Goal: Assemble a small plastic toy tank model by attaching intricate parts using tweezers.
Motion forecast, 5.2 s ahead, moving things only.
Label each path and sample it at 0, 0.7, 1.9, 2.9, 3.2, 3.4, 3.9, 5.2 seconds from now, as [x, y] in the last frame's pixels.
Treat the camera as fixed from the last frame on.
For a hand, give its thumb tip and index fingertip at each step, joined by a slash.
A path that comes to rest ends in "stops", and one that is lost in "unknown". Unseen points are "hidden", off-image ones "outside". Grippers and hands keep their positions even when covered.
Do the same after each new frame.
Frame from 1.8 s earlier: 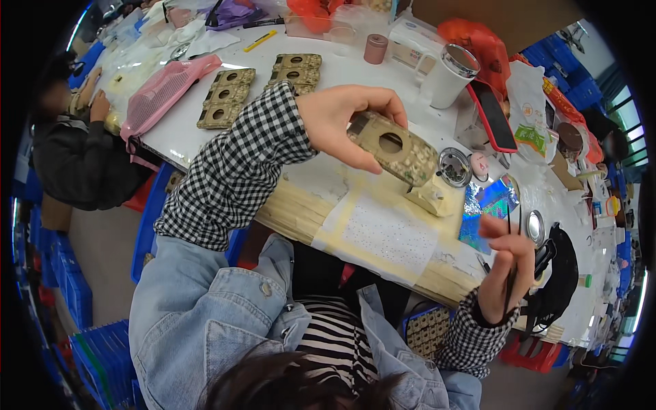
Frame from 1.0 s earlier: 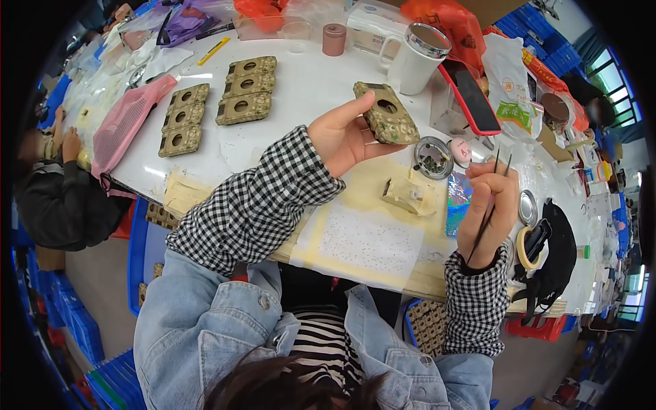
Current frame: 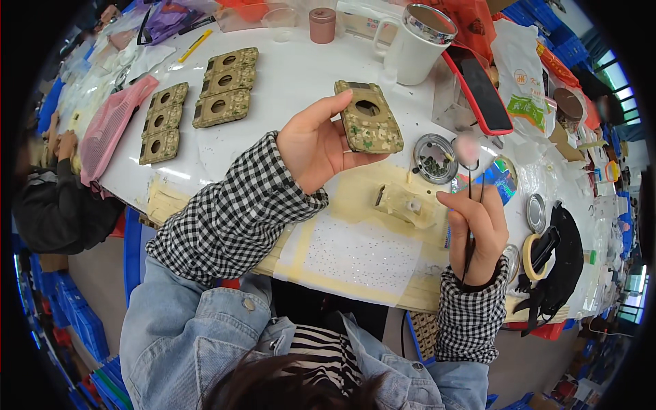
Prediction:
camouflage toy tank hull: [369, 117] [374, 125] [403, 179] [389, 136] stops
black tweezers: [472, 223] [446, 224] [485, 246] [449, 232] [450, 279] [396, 282] [391, 244] hidden
thin yellow-handled glue applicator: [423, 196] [410, 192] [447, 213] [428, 196] [424, 206] stops
left hand: [341, 92]/[373, 99] [350, 98]/[383, 108] [395, 149]/[409, 134] [361, 105]/[390, 104] [367, 102]/[393, 105] [368, 103]/[391, 108] [374, 107]/[389, 109] [374, 108]/[388, 111]
right hand: [445, 212]/[449, 198] [422, 216]/[430, 204] [461, 213]/[461, 209] [435, 203]/[444, 196] [443, 292]/[458, 220] [373, 280]/[386, 253] [362, 245]/[358, 242] unknown

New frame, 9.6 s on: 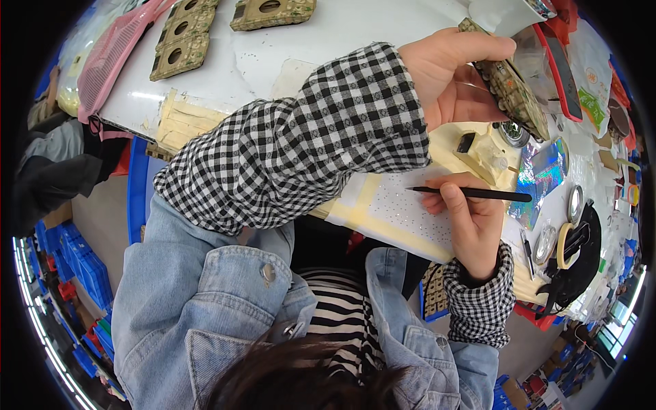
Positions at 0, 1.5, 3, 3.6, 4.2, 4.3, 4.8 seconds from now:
camouflage toy tank hull: [506, 83] [508, 84] [501, 108] stops
black tweezers: [470, 193] [472, 192] [596, 202] stops
left hand: [509, 49]/[510, 62] [512, 52]/[512, 65] [506, 71]/[502, 69] unknown
right hand: [444, 186]/[434, 185] [444, 185]/[435, 183] [581, 178]/[565, 158] [575, 174]/[563, 155] [578, 175]/[563, 152] [579, 175]/[564, 152] [573, 173]/[561, 151]

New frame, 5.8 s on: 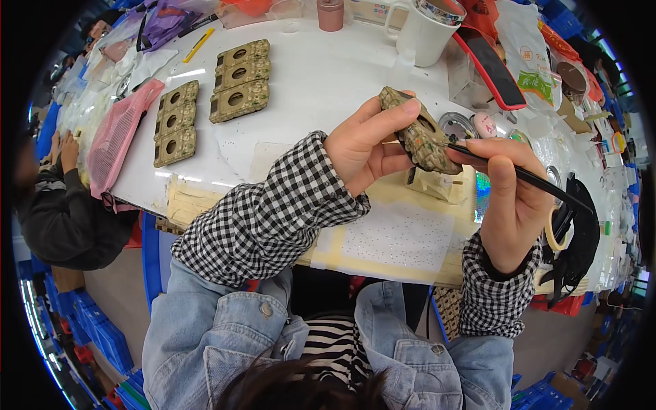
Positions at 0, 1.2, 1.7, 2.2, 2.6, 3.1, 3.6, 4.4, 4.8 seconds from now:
camouflage toy tank hull: [420, 132] [418, 129] [418, 129] [418, 130] [418, 129] [418, 131] [409, 137] [388, 193] [385, 194]
black tweezers: [521, 172] [508, 189] [508, 189] [518, 189] [525, 188] [545, 204] [538, 191] [533, 189] [531, 191]
left hand: [414, 101]/[418, 101] [406, 95]/[415, 107] [400, 96]/[420, 105] [399, 100]/[418, 106] [396, 99]/[420, 104] [394, 100]/[425, 107] [389, 100]/[436, 124] [396, 149]/[462, 196] [396, 150]/[463, 200]
right hand: [491, 159]/[475, 144] [463, 166]/[468, 149] [464, 167]/[468, 150] unknown

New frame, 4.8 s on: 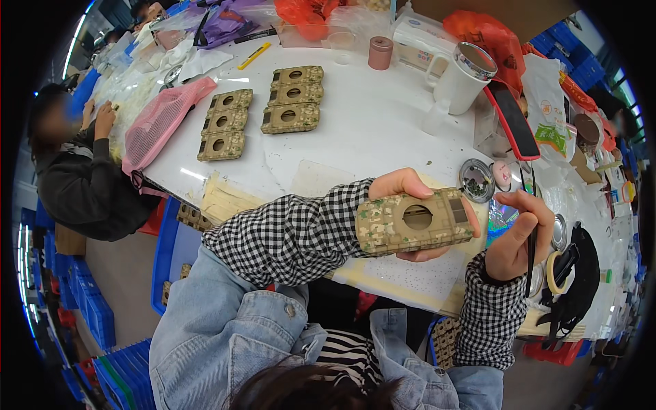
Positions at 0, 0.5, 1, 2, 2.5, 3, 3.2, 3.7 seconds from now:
camouflage toy tank hull: [414, 220] [451, 172] [443, 165] [452, 191] [453, 194] [453, 197] stops
black tweezers: [532, 230] [519, 248] [493, 239] [530, 241] [519, 231] [519, 231] [519, 232] [544, 250]
thin yellow-handled glue applicator: [471, 219] [471, 219] [471, 213] [507, 207] [493, 201] [492, 201] [493, 202] [531, 223]
left hand: [429, 186]/[476, 234] [432, 136]/[460, 150] [425, 133]/[443, 137] [436, 148]/[464, 167] [438, 152]/[466, 172] unknown
right hand: [531, 214]/[520, 194] [509, 224]/[505, 218] [476, 225]/[484, 212] [517, 214]/[515, 206] [507, 205]/[499, 201] [502, 206]/[499, 200] [506, 206]/[499, 202] [545, 227]/[532, 218]

